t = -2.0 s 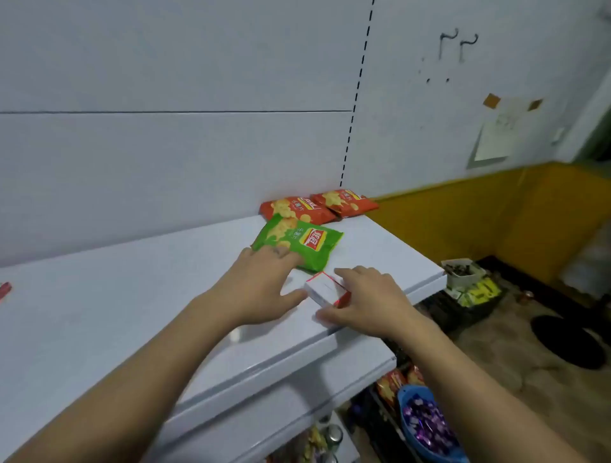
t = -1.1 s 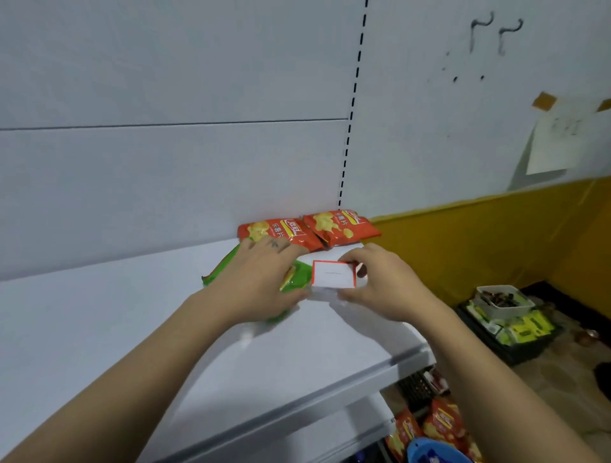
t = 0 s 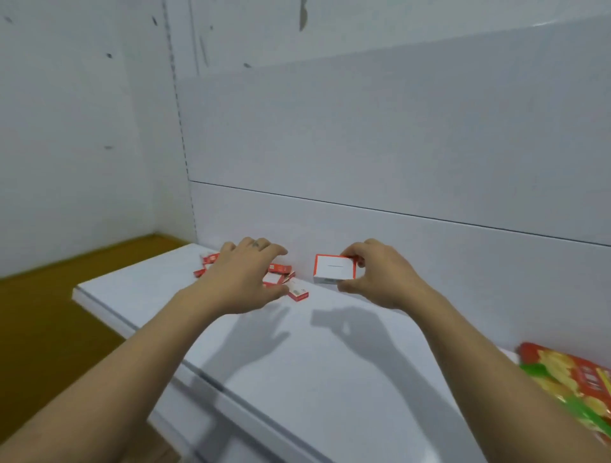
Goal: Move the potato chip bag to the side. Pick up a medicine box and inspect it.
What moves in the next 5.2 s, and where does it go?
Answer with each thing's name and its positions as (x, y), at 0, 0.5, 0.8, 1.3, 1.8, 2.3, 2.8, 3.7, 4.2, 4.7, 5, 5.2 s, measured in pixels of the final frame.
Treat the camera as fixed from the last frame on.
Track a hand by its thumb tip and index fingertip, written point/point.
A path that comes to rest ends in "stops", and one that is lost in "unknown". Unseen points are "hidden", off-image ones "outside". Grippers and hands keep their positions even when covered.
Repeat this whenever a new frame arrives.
white box with red sides: (335, 268) (181, 255) (184, 259) (266, 243) (340, 260) (338, 274) (314, 283) (307, 284) (310, 284) (313, 288) (317, 287) (326, 284)
left hand: (294, 282)/(290, 244) (154, 270)/(157, 236) (163, 272)/(170, 240) (250, 255)/(257, 228) (322, 266)/(334, 240) (324, 281)/(337, 251) (312, 286)/(319, 279) (306, 278)/(310, 276) (309, 298)/(312, 276) (311, 300)/(317, 279) (317, 299)/(321, 280) (325, 294)/(332, 276)
right hand: (339, 284)/(338, 258) (191, 269)/(198, 244) (188, 274)/(201, 246) (269, 256)/(276, 236) (342, 271)/(351, 251) (339, 284)/(349, 267) (323, 285)/(324, 288) (324, 284)/(322, 279) (324, 285)/(326, 277) (307, 299)/(324, 280) (310, 296)/(324, 277) (327, 292)/(333, 271)

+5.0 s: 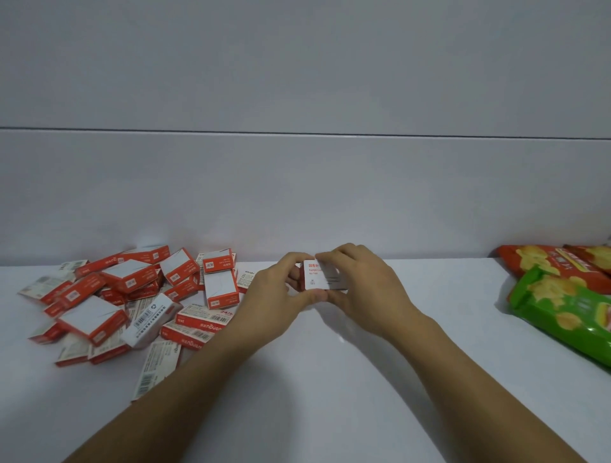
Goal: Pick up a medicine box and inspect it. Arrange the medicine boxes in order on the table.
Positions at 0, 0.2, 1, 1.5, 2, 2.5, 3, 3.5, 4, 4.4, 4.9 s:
white box with red sides: (324, 275) (334, 265) (401, 261) (406, 257) stops
slim red and white 24/6 box: (245, 281) (245, 281) (245, 281) (245, 281) (257, 284) (268, 286) (327, 276) (339, 270) (343, 274) (349, 270) (351, 268)
left hand: (327, 291)/(317, 260) (334, 279)/(327, 248) (357, 292)/(345, 269) (353, 292)/(341, 269) (305, 297)/(300, 264) (255, 287)/(274, 262) (332, 286)/(335, 254) (338, 288)/(336, 257) (348, 291)/(340, 262) (355, 291)/(348, 255) (353, 285)/(342, 259)
right hand: (313, 289)/(315, 253) (331, 275)/(325, 240) (387, 280)/(388, 255) (380, 277)/(395, 249) (352, 283)/(352, 244) (337, 306)/(328, 267) (346, 278)/(346, 260) (362, 271)/(351, 264) (346, 272)/(353, 251) (341, 281)/(349, 251) (369, 261)/(357, 255)

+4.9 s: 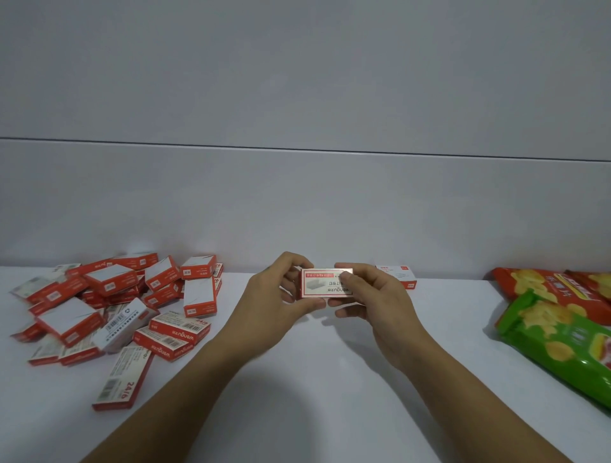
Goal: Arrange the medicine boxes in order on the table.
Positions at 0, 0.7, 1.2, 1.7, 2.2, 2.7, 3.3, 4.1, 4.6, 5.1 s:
slim red and white 24/6 box: (327, 283) (323, 285) (332, 282) (318, 280) (312, 284) (290, 279) (283, 272) stops
white box with red sides: (198, 266) (198, 266) (198, 266) (198, 266) (198, 266) (198, 266) (198, 266) (206, 264) (256, 251) (322, 262)
left hand: (326, 300)/(314, 273) (316, 296)/(317, 259) (335, 302)/(329, 272) (311, 297)/(309, 261) (304, 300)/(304, 267) (275, 291)/(273, 259) (273, 286)/(269, 258) (220, 261)/(201, 257) (270, 262)/(248, 236) (312, 286)/(307, 248)
right hand: (344, 276)/(332, 270) (337, 287)/(336, 279) (334, 282)/(330, 258) (337, 287)/(336, 261) (327, 301)/(322, 276) (300, 282)/(299, 273) (286, 293)/(286, 270) (277, 298)/(274, 280) (292, 274)/(290, 256) (330, 258)/(323, 249)

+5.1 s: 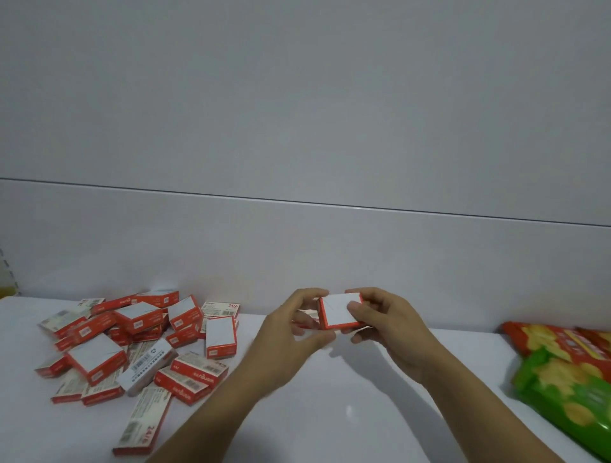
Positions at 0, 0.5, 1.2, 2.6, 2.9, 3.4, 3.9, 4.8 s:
white box with red sides: (342, 310) (363, 338) (362, 341) (345, 347) (356, 365) (366, 335) (369, 353) (374, 338)
left hand: (333, 333)/(330, 297) (348, 347)/(347, 319) (346, 350)/(345, 333) (333, 321)/(346, 318) (349, 332)/(364, 318) (357, 352)/(349, 312) (364, 366)/(354, 322) (354, 365)/(353, 338)
right hand: (349, 306)/(343, 297) (372, 344)/(372, 321) (369, 351)/(367, 323) (361, 349)/(363, 342) (362, 351)/(354, 343) (377, 346)/(377, 317) (357, 368)/(360, 324) (358, 366)/(359, 333)

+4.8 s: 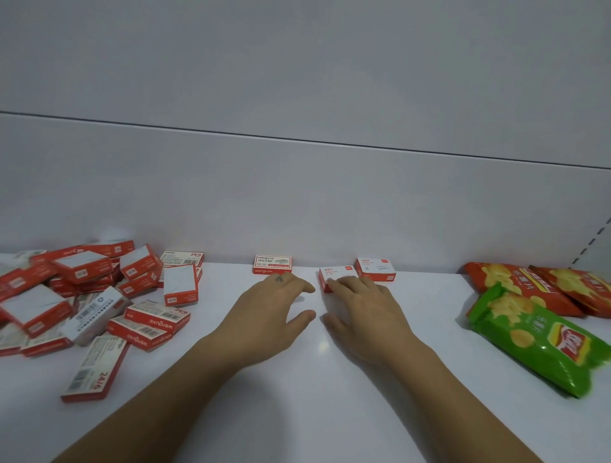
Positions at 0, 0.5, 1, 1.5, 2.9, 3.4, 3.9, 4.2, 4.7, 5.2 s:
white box with red sides: (338, 278) (343, 267) stops
white box with red sides: (180, 284) (180, 284) (180, 284) hidden (286, 278) (298, 256) (309, 281) (319, 277) (326, 283) (322, 285)
left hand: (318, 305)/(319, 280) (319, 306)/(319, 278) (299, 293)/(297, 267) (233, 285)/(228, 249) (301, 309)/(289, 241) (300, 278)/(290, 249) (298, 279)/(301, 257) (307, 286)/(314, 276) (309, 300)/(311, 270) (296, 275)/(295, 267)
right hand: (324, 307)/(326, 276) (320, 294)/(331, 266) (319, 292)/(332, 259) (262, 291)/(273, 247) (299, 286)/(284, 272) (300, 274)/(298, 247) (324, 292)/(326, 281) (331, 300)/(330, 279) (344, 284)/(332, 264) (333, 298)/(331, 286)

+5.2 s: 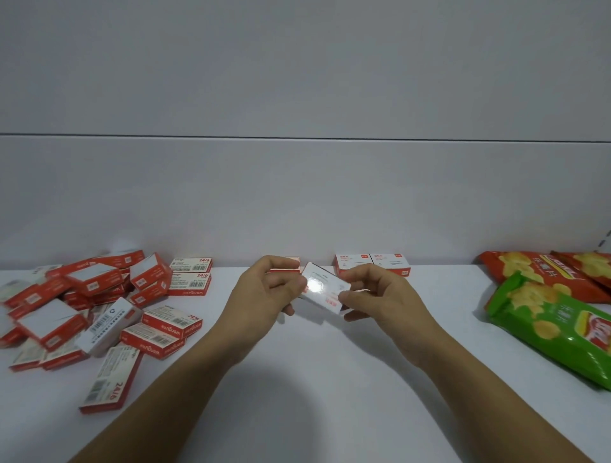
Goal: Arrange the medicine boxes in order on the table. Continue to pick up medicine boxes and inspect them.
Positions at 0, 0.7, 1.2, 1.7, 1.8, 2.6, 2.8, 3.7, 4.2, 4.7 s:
white box with red sides: (325, 287) (319, 293) (325, 299) (358, 290) (357, 290) (379, 306) (379, 306) (379, 306) (379, 306) hidden
slim red and white 24/6 box: (172, 321) (172, 321) (172, 321) (172, 321) (172, 321) (172, 321) (172, 321) (187, 321) (298, 278) (315, 285)
left hand: (303, 276)/(301, 268) (323, 306)/(318, 262) (323, 312)/(317, 270) (328, 318)/(326, 284) (328, 318)/(327, 286) (302, 305)/(301, 276) (284, 305)/(280, 271) (207, 317)/(183, 299) (315, 303)/(298, 259) (321, 305)/(303, 253)
right hand: (341, 297)/(340, 285) (338, 294)/(338, 294) (338, 312)/(329, 281) (365, 292)/(361, 277) (363, 291)/(358, 279) (331, 305)/(333, 269) (304, 314)/(306, 270) (259, 332)/(260, 289) (306, 279)/(300, 273) (326, 290)/(313, 270)

